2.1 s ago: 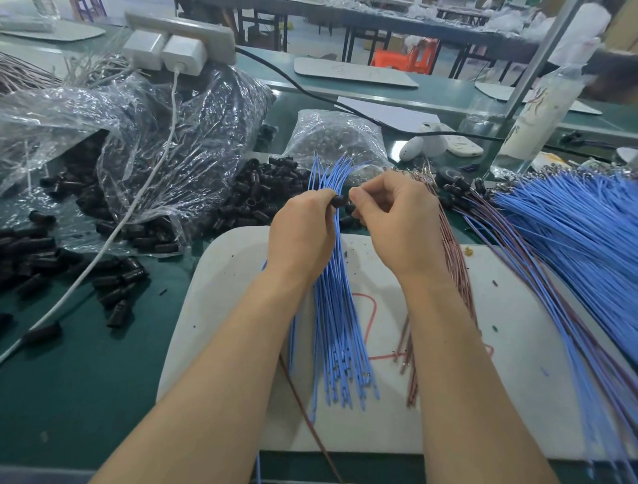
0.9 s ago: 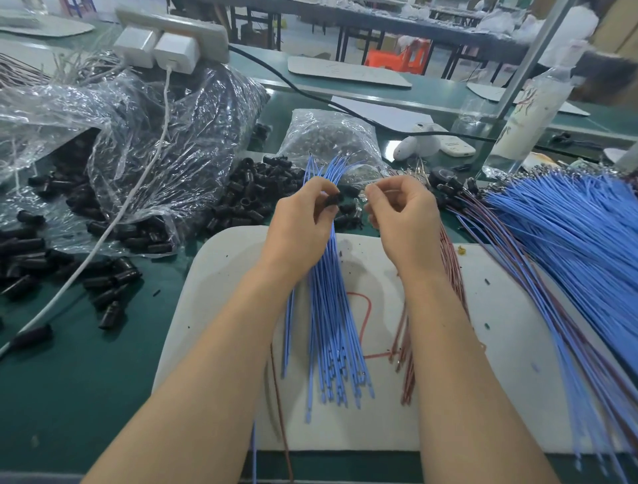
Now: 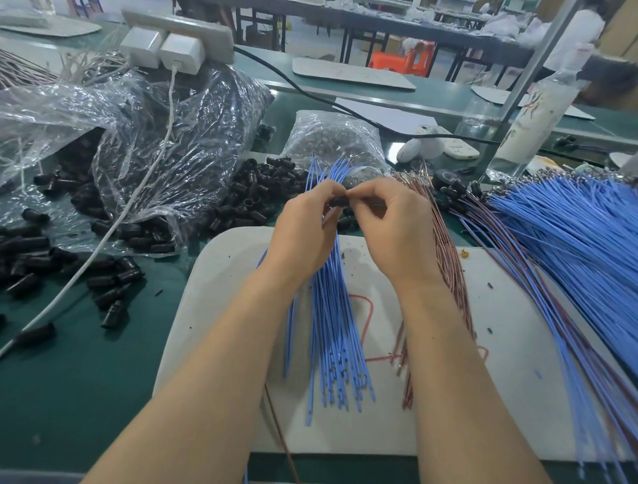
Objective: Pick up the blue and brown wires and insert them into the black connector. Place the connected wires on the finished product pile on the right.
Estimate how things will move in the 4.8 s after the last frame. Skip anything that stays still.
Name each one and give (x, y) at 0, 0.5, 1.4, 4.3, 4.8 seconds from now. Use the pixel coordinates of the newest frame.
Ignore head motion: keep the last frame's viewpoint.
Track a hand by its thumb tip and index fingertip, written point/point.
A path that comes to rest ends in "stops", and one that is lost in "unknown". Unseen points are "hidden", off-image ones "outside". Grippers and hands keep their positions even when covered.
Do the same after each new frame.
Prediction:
black connector with blue and brown wires: (339, 202) (353, 201) (352, 201) hidden hidden
left hand: (332, 207)/(349, 197) (354, 205)/(359, 203) (350, 206)/(354, 207) (356, 212)/(364, 205) (304, 180)/(306, 178)
right hand: (357, 197)/(347, 192) (369, 187)/(366, 184) (361, 194)/(358, 195) (416, 196)/(396, 188) (312, 243)/(339, 254)

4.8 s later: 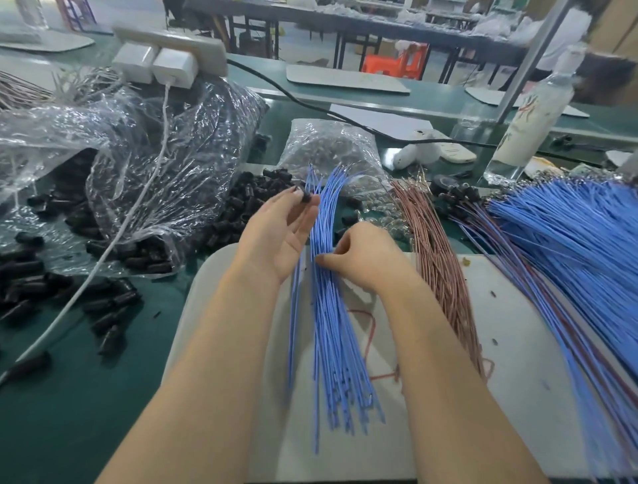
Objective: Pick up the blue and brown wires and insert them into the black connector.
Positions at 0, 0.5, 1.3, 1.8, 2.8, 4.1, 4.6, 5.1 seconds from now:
black connector: (306, 198) (314, 200) (347, 217) (328, 195) (325, 206) (356, 201) (297, 190) (297, 193)
blue wire: hidden (374, 219) (467, 172) (442, 191) (437, 181) (441, 206) (273, 262) (261, 303)
left hand: (302, 193)/(303, 191) (315, 196)/(318, 199) (348, 209)/(354, 217) (333, 196)/(330, 194) (329, 214)/(342, 201) (362, 203)/(368, 190) (298, 186)/(305, 195) (298, 190)/(304, 196)
right hand: (312, 257)/(339, 267) (370, 199)/(364, 201) (435, 182)/(434, 184) (412, 192)/(407, 194) (399, 186)/(394, 194) (372, 181)/(352, 168) (272, 336)/(258, 336) unknown

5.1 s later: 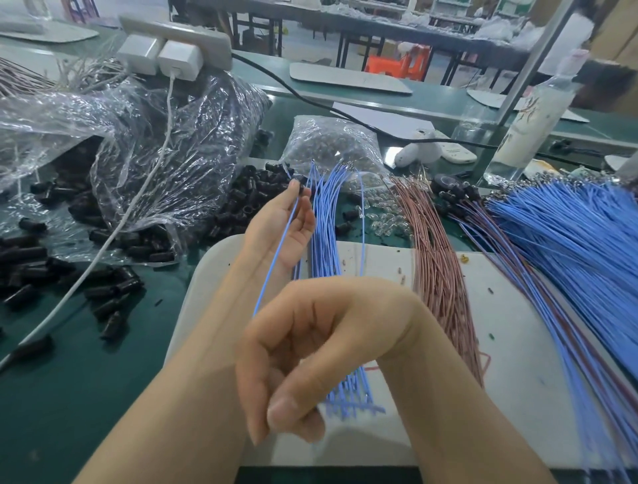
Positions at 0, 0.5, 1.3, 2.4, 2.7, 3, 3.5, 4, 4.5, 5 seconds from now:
black connector: (300, 187) (315, 182) (344, 191) (342, 186) (345, 191) (336, 186) (311, 183) (314, 182) (324, 183) (376, 220)
blue wire: (261, 294) (289, 346) (310, 353) (305, 348) (305, 343) (305, 343) (290, 338) (292, 314) (297, 316) (311, 346)
brown wire: hidden hidden hidden hidden hidden hidden hidden hidden (436, 208) (484, 195)
left hand: (301, 184)/(306, 190) (334, 189)/(334, 188) (349, 199)/(346, 197) (346, 195)/(344, 196) (351, 198)/(346, 198) (340, 192)/(339, 194) (317, 190)/(321, 195) (319, 190)/(323, 192) (329, 190)/(332, 191) (378, 229)/(379, 231)

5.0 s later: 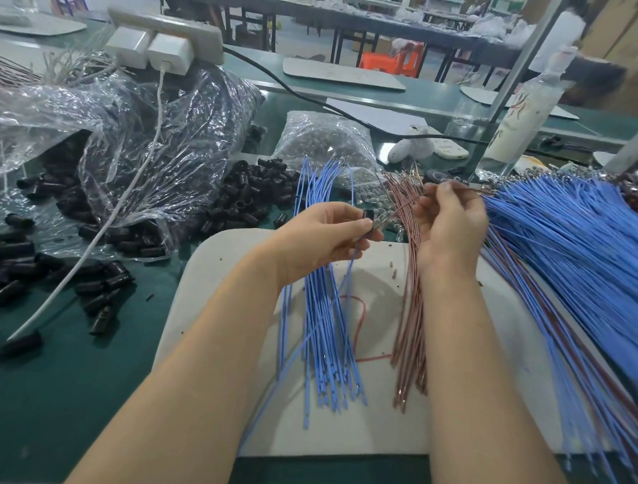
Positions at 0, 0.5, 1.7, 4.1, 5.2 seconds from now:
black connector: (368, 215) (346, 207) (356, 207) (323, 172) (321, 174)
blue wire: (304, 339) (294, 323) (290, 326) (285, 332) (282, 329)
brown wire: (474, 190) (474, 164) (457, 190) (300, 326) (300, 321)
left hand: (370, 223)/(371, 225) (350, 211)/(345, 210) (358, 212)/(357, 211) (325, 178)/(325, 177) (321, 179)/(323, 179)
right hand: (441, 185)/(444, 181) (408, 180)/(394, 186) (373, 185)/(365, 200) (326, 217)/(329, 228) (318, 220)/(319, 229)

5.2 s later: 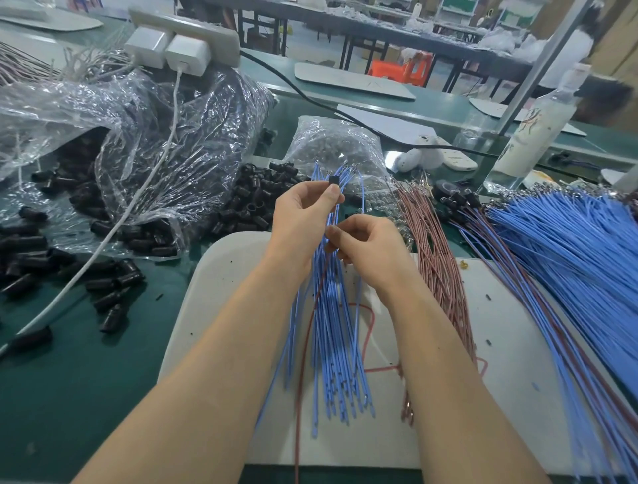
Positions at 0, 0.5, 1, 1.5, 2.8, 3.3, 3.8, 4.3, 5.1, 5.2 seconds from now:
black connector: (334, 181) (334, 184) (363, 195) (371, 208) (370, 205) (364, 209) (370, 208) (369, 213) (370, 217) (372, 218)
blue wire: (288, 334) (287, 319) (291, 330) (289, 335) (284, 334) (287, 333) (286, 331) (289, 333) (296, 334) (299, 331)
brown wire: (307, 327) (306, 328) (305, 330) (303, 335) (301, 332) (296, 333) (294, 331) (304, 336) stops
left hand: (334, 186)/(336, 186) (332, 189)/(336, 189) (356, 209)/(369, 191) (364, 222)/(378, 207) (358, 210)/(362, 222) (358, 209)/(366, 225) (355, 212)/(363, 225) (373, 220)/(374, 215) (367, 221)/(366, 213) (365, 222)/(365, 219)
right hand: (330, 227)/(331, 236) (323, 235)/(322, 243) (358, 219)/(354, 218) (373, 223)/(364, 220) (378, 193)/(378, 191) (366, 198)/(369, 199) (382, 198)/(377, 195) (378, 202)/(372, 204) (368, 205)/(369, 211) (373, 205)/(376, 208)

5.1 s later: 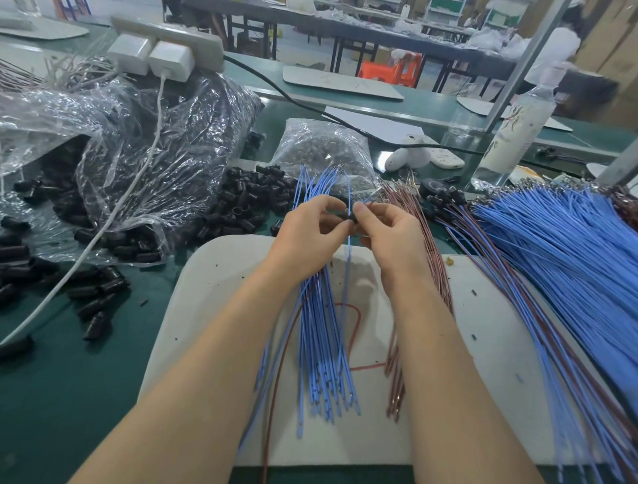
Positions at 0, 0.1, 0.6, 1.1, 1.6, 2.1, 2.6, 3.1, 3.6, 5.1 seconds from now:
black connector: (354, 217) (356, 217) (368, 203) (377, 200) (361, 199) (359, 200) (362, 199) (370, 199) (357, 200) (353, 191)
blue wire: (284, 334) (286, 331) (289, 325) (291, 319) (287, 318) (284, 320) (282, 321) (288, 321) (283, 313) (286, 324)
left hand: (351, 220)/(350, 213) (349, 221)/(349, 218) (344, 226)/(345, 234) (342, 232)/(345, 242) (350, 217)/(345, 228) (345, 221)/(346, 232) (343, 228)/(346, 237) (352, 222)/(352, 233) (349, 223)/(347, 225) (353, 207)/(358, 189)
right hand: (352, 205)/(353, 210) (357, 204)/(360, 207) (356, 205)/(361, 201) (368, 202)/(368, 196) (350, 204)/(354, 197) (348, 205)/(353, 197) (353, 205)/(355, 195) (362, 204)/(358, 195) (347, 208)/(347, 201) (354, 193)/(347, 180)

